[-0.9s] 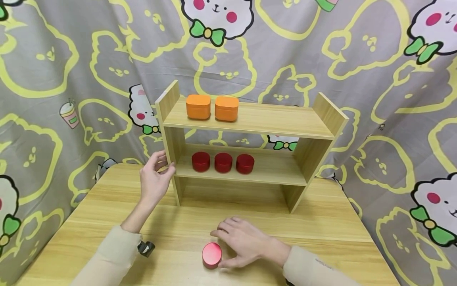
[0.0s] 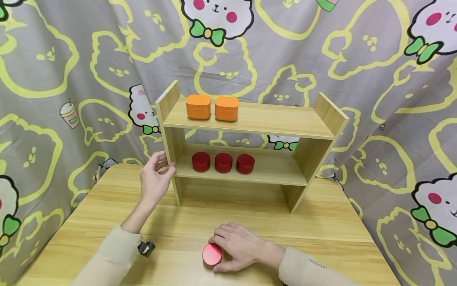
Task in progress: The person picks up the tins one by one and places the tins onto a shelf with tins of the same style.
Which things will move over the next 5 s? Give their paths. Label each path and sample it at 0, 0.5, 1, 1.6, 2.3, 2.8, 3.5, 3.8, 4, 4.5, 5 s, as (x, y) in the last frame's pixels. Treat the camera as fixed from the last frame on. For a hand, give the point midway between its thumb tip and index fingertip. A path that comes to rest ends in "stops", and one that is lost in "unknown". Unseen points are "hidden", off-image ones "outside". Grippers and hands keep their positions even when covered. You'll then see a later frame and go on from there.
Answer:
round red tin: (212, 255) (215, 254) (220, 245) (229, 224) (240, 199) (249, 184) (261, 173) (264, 170) stops
right hand: (211, 259) (214, 258) (219, 248) (230, 227) (240, 201) (250, 185) (260, 174) (265, 171) (268, 170) stops

